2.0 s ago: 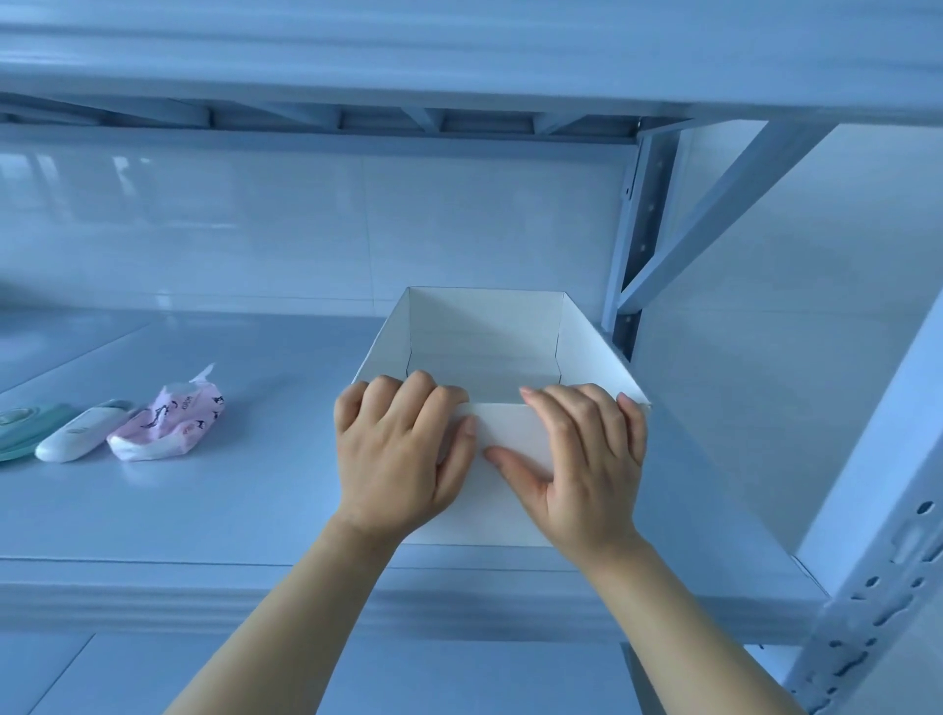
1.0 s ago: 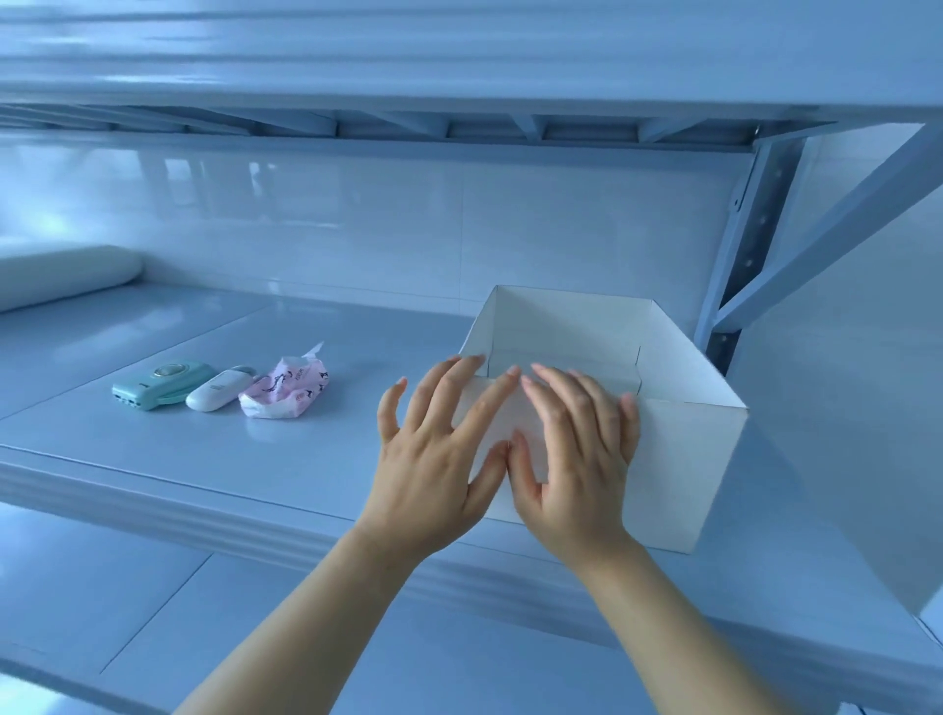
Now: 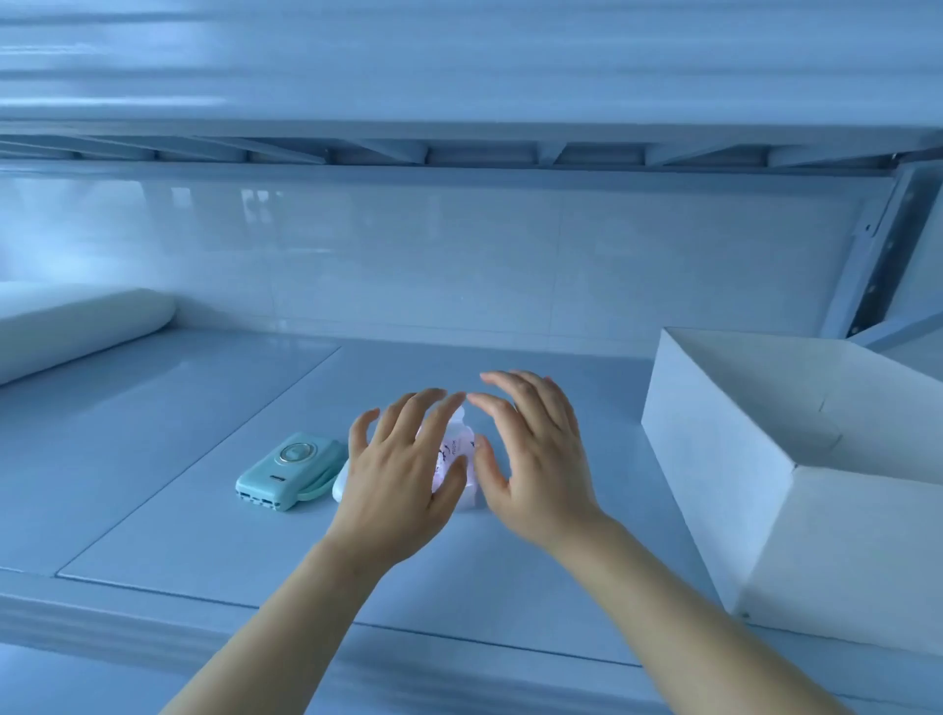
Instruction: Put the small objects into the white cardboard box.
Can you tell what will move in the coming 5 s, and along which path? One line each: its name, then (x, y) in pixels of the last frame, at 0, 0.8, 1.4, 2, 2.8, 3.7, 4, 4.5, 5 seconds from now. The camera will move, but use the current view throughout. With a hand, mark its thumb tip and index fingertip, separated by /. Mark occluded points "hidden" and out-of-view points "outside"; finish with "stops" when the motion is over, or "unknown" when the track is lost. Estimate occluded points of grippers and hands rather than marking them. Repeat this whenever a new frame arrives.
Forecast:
pink tissue packet: (458, 454) (436, 466) (445, 442) (456, 449) (461, 446) (458, 446) (464, 437) (464, 434) (460, 428)
small white oblong device: (343, 482) (343, 482) (343, 482) (343, 482) (343, 482) (343, 482) (395, 447) (399, 441) hidden
left hand: (462, 449)/(459, 397) (413, 454)/(433, 441) (437, 475)/(449, 435) (441, 475)/(457, 464) (437, 459)/(450, 439) (414, 476)/(439, 425) (413, 457)/(434, 418) (422, 470)/(442, 437) (392, 447)/(427, 424)
right hand: (484, 430)/(477, 397) (425, 475)/(432, 453) (431, 463)/(444, 431) (472, 440)/(473, 433) (478, 454)/(465, 413) (437, 482)/(447, 438) (465, 466)/(455, 448) (463, 468)/(457, 449) (472, 447)/(467, 445)

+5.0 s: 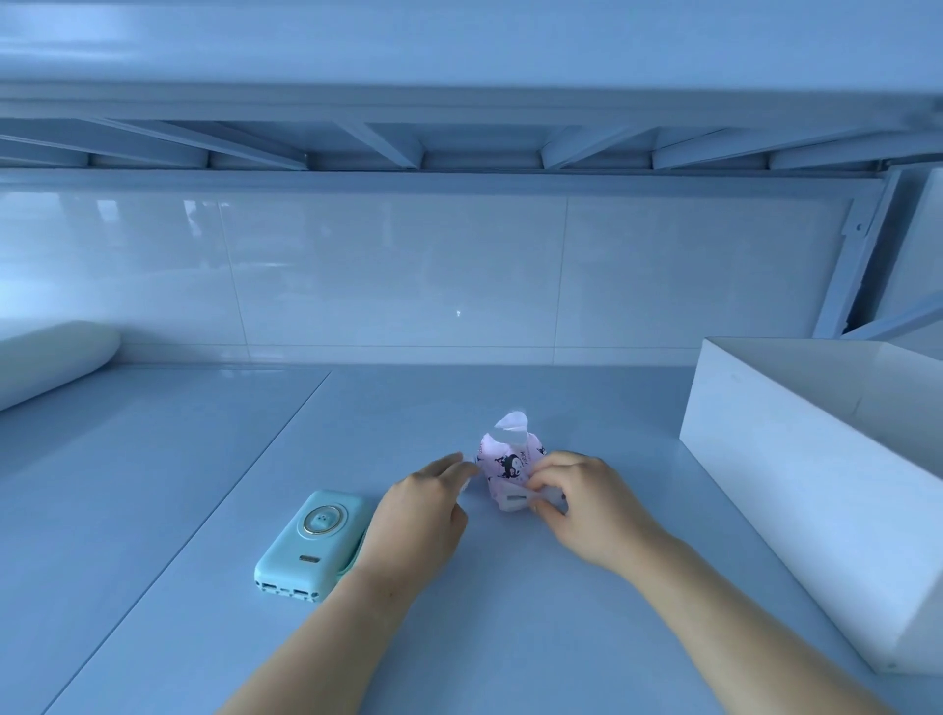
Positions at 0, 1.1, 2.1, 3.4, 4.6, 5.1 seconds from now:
pink tissue packet: (511, 469) outside outside stops
small white oblong device: hidden (892, 334) outside outside hidden hidden
left hand: (442, 501)/(477, 469) (812, 377)/(909, 331) (936, 407)/outside outside outside outside
right hand: (532, 491)/(524, 488) outside outside outside outside outside

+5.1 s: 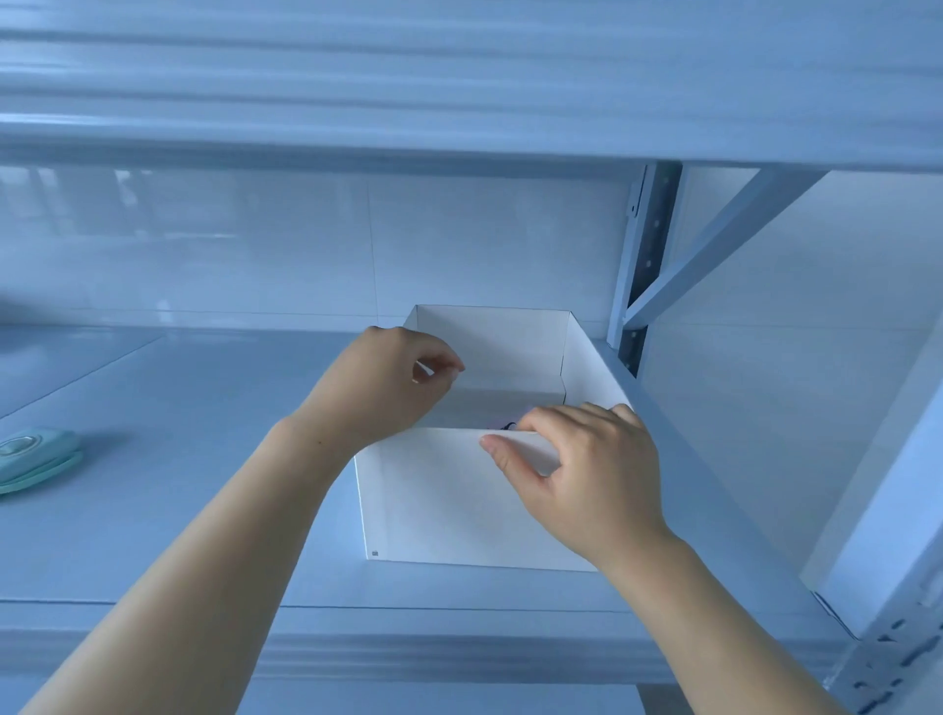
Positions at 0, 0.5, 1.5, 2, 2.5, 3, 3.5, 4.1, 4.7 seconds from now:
mint green power bank: (29, 457) (29, 457) (29, 457) (42, 450) (225, 389) (431, 346) (484, 338) (506, 404) (506, 404)
left hand: (448, 369)/(462, 374) (400, 433)/(407, 410) (19, 506)/(46, 461) (39, 478)/(73, 455) (231, 405)/(258, 383) (425, 340)/(446, 322) (476, 347)/(476, 357) (508, 395)/(481, 423) (500, 414)/(483, 438)
right hand: (489, 429)/(520, 446) (418, 413)/(437, 433) (79, 484)/(96, 470) (123, 461)/(140, 447) (301, 383)/(307, 366) (525, 397)/(533, 388) (524, 379)/(534, 404) (530, 381)/(561, 424) (537, 389)/(565, 435)

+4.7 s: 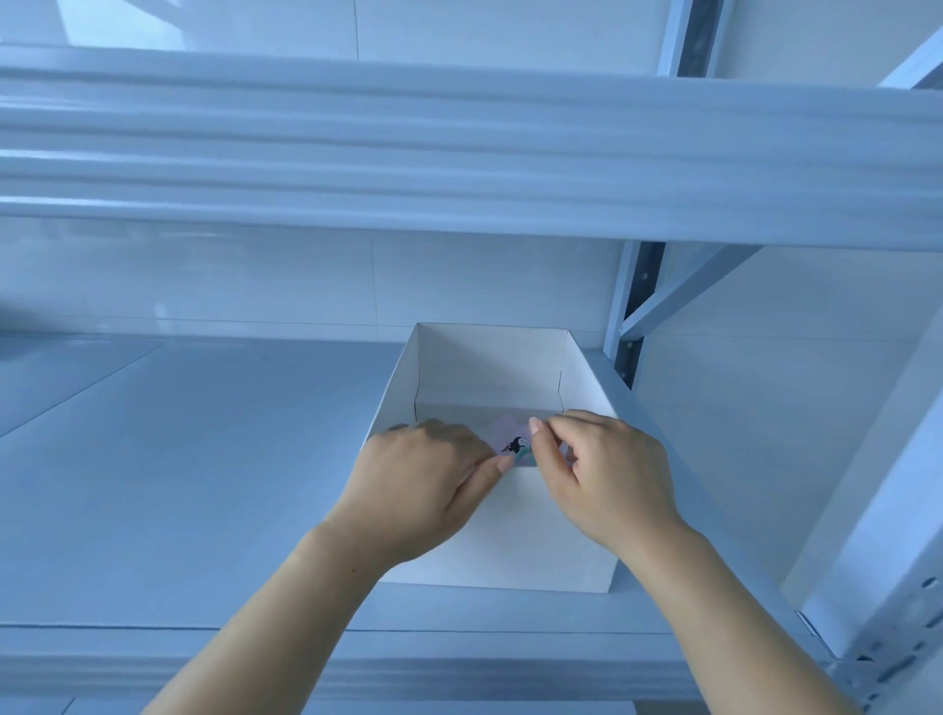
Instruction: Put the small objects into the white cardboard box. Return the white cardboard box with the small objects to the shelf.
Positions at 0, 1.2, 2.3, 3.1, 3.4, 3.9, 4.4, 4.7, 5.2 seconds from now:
white cardboard box: (494, 460) (495, 458) (457, 523) (448, 568) (443, 653) outside hidden hidden hidden
pink tissue packet: (511, 439) (526, 464) hidden (443, 652) outside outside hidden hidden hidden
left hand: (504, 450)/(486, 466) (479, 553)/(447, 494) (383, 707)/(377, 575) outside outside unknown
right hand: (539, 422)/(565, 469) (512, 552)/(548, 497) (451, 712)/(469, 591) outside outside unknown

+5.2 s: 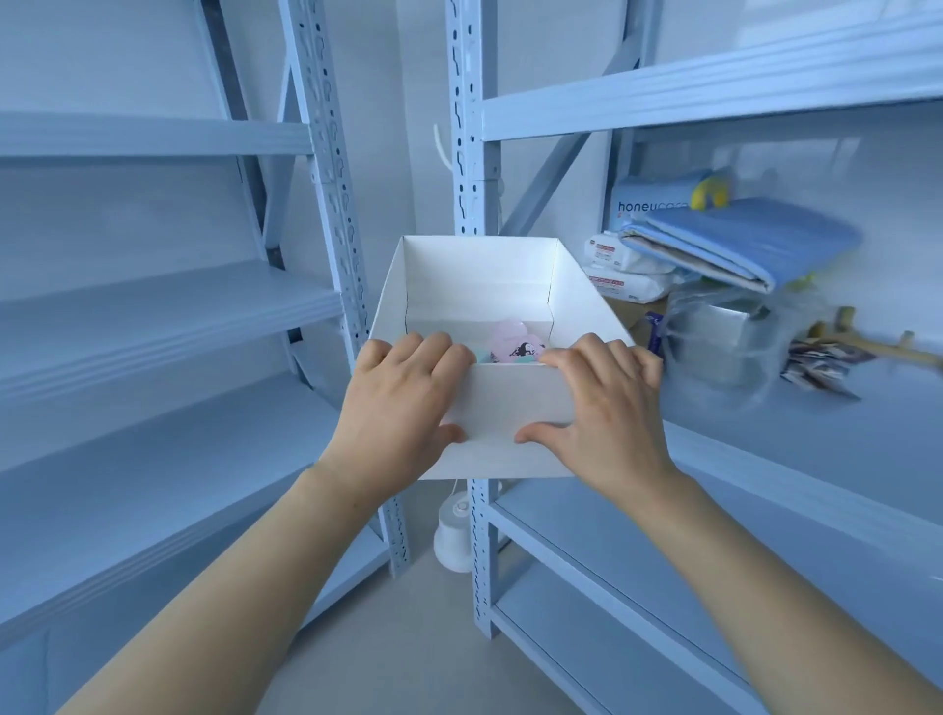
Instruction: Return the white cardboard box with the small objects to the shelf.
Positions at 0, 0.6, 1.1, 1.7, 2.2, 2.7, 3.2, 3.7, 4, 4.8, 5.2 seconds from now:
white cardboard box: (497, 361) outside hidden hidden hidden hidden hidden hidden hidden hidden hidden
pink tissue packet: (517, 345) outside hidden hidden hidden hidden hidden hidden hidden hidden hidden
mint green power bank: (485, 357) outside hidden hidden hidden hidden hidden hidden hidden hidden hidden
left hand: (447, 448)/(443, 373) outside/(942, 624) unknown
right hand: (513, 439)/(545, 358) outside unknown

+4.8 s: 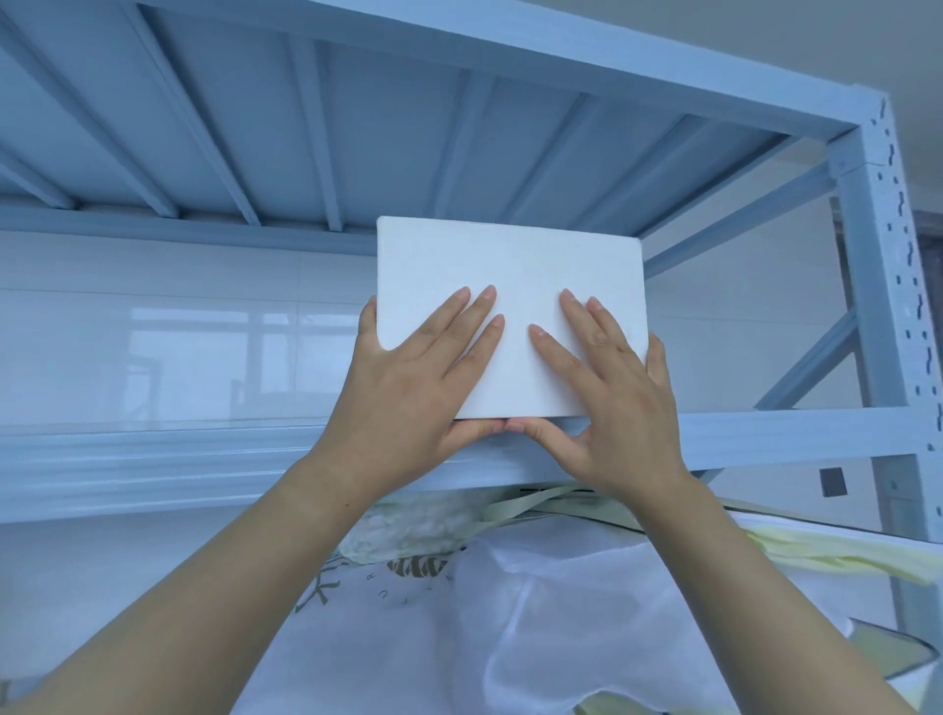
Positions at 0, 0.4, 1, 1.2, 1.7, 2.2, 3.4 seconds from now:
white cardboard box: (511, 321) (696, 328) (788, 338) (814, 342) (855, 347) (843, 352) (841, 353)
left hand: (508, 408)/(484, 316) (700, 404)/(668, 325) (787, 402)/(761, 333) (812, 403)/(785, 338) (850, 401)/(832, 343) (848, 404)/(827, 346) (864, 412)/(825, 367)
right hand: (507, 414)/(535, 324) (695, 408)/(712, 331) (789, 403)/(800, 340) (817, 401)/(824, 344) (871, 398)/(860, 350) (863, 393)/(838, 352) (866, 391)/(854, 369)

